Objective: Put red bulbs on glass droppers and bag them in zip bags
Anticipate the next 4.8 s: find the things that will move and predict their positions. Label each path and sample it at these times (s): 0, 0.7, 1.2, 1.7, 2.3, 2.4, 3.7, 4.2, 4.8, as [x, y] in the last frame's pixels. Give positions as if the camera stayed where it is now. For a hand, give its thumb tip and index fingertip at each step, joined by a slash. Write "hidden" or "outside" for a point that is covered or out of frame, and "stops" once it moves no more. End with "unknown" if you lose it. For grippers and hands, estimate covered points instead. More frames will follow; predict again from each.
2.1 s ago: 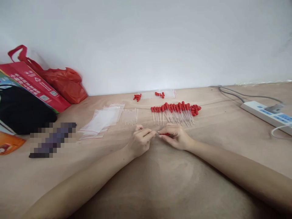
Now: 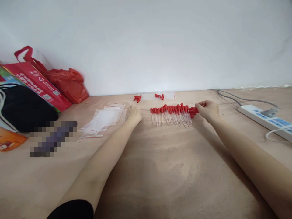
red rubber bulb: [197, 105] [163, 126] [160, 128] [160, 131] [160, 134] [160, 134] [153, 108] [151, 111] [151, 111]
clear glass dropper tube: hidden [149, 124] [152, 128] [153, 132] [154, 134] [154, 134] [152, 118] stops
left hand: [141, 114]/[138, 111] [147, 126]/[149, 126] [152, 131]/[153, 131] [151, 132]/[155, 132] [152, 134]/[154, 135] [152, 134]/[154, 135] [152, 113]/[153, 112] [143, 113]/[142, 114] [142, 114]/[140, 113]
right hand: [196, 105]/[197, 107] [162, 128]/[159, 127] [160, 132]/[155, 129] [160, 134]/[157, 134] [159, 137]/[158, 136] [159, 137]/[157, 136] [197, 108]/[197, 108] [194, 111]/[195, 112] [195, 112]/[195, 113]

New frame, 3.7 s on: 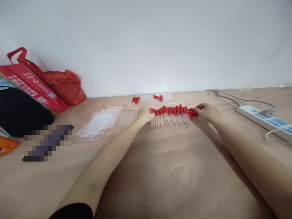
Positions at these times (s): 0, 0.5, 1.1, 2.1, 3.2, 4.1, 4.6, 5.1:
red rubber bulb: hidden [192, 110] [193, 110] [161, 130] [160, 133] [161, 137] [160, 137] [152, 109]
clear glass dropper tube: hidden hidden hidden [150, 129] [152, 133] [153, 137] [153, 137] [147, 114]
left hand: [151, 114]/[151, 114] [141, 115]/[140, 116] [140, 115]/[138, 115] [147, 131]/[149, 131] [144, 133]/[153, 133] [145, 136]/[154, 136] [147, 136]/[154, 137] [145, 118]/[147, 119]
right hand: [196, 109]/[196, 109] [193, 112]/[194, 113] [193, 114]/[194, 114] [161, 132]/[158, 130] [160, 136]/[157, 136] [158, 140]/[157, 139] [158, 140]/[156, 138] [181, 108]/[181, 109]

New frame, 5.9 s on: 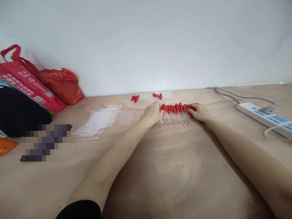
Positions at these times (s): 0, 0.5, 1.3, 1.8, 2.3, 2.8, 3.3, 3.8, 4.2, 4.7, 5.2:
red rubber bulb: hidden hidden hidden hidden hidden hidden hidden [189, 105] [184, 105] [164, 127] [162, 129]
clear glass dropper tube: hidden hidden hidden hidden hidden hidden hidden hidden hidden [146, 120] [154, 130]
left hand: [162, 111]/[160, 109] [191, 122]/[191, 119] [186, 123]/[186, 118] [187, 122]/[187, 118] [187, 122]/[186, 118] [186, 120]/[187, 116] [131, 109]/[131, 108] [127, 113]/[125, 113] [136, 115]/[132, 119] [146, 118]/[145, 121] [150, 132]/[153, 132]

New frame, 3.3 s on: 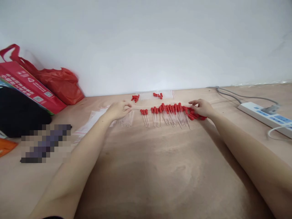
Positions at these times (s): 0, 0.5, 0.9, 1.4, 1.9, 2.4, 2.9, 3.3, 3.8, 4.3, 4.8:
red rubber bulb: hidden [189, 104] [184, 105] [164, 129] [162, 129] [162, 134] [162, 137] [162, 138] [162, 134] [145, 112] [143, 112]
clear glass dropper tube: hidden hidden hidden [145, 121] [154, 131] [155, 133] [155, 136] [155, 137] [155, 134] [141, 124] [142, 123]
left hand: [131, 109]/[132, 108] [127, 113]/[125, 114] [136, 115]/[132, 119] [146, 119]/[146, 122] [151, 132]/[153, 132] [152, 134]/[157, 133] [152, 136]/[159, 136] [152, 137]/[158, 137] [155, 135]/[158, 133] [146, 117]/[147, 119] [152, 117]/[152, 118]
right hand: [192, 106]/[189, 105] [191, 107]/[191, 106] [184, 108]/[182, 105] [164, 131]/[161, 127] [163, 133]/[158, 129] [162, 136]/[157, 134] [162, 140]/[160, 137] [160, 140]/[159, 138] [160, 142]/[158, 134] [198, 108]/[196, 109] [195, 111]/[190, 108]

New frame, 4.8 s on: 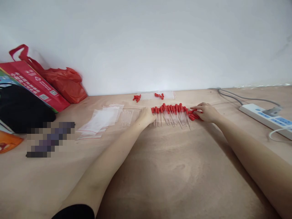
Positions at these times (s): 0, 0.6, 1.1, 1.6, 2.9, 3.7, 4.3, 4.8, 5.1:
red rubber bulb: hidden [197, 103] [182, 106] [161, 128] [157, 132] [157, 133] [156, 129] [138, 112] [134, 112]
clear glass dropper tube: hidden hidden [136, 103] [144, 124] [152, 131] [152, 132] [149, 129] [140, 122] [137, 120]
left hand: [153, 116]/[153, 118] [133, 115]/[132, 115] [136, 108]/[136, 109] [147, 127]/[150, 127] [151, 131]/[157, 130] [150, 134]/[158, 133] [150, 129]/[153, 128] [140, 117]/[140, 117] [138, 116]/[138, 116]
right hand: [196, 111]/[191, 109] [199, 106]/[197, 105] [183, 109]/[182, 104] [165, 130]/[164, 129] [162, 134]/[160, 133] [161, 136]/[158, 134] [161, 134]/[160, 127] [200, 111]/[193, 109] [198, 113]/[192, 111]

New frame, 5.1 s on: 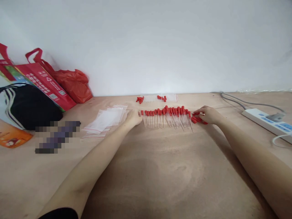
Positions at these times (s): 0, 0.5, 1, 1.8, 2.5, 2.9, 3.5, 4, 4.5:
red rubber bulb: hidden [198, 110] [169, 120] [163, 129] [162, 131] [163, 134] [164, 134] [162, 134] [156, 119]
clear glass dropper tube: hidden hidden [149, 121] [155, 129] [156, 130] [156, 133] [157, 133] [157, 134] [149, 122]
left hand: [141, 116]/[141, 117] [136, 117]/[134, 117] [148, 121]/[149, 122] [152, 131]/[155, 131] [152, 132]/[156, 131] [149, 133]/[156, 133] [151, 134]/[157, 134] [151, 134]/[157, 135] [148, 123]/[149, 124]
right hand: [200, 115]/[194, 114] [199, 113]/[196, 110] [169, 122]/[167, 119] [162, 132]/[158, 130] [162, 134]/[159, 134] [162, 136]/[159, 136] [161, 136]/[159, 134] [160, 136]/[158, 134] [168, 127]/[168, 122]

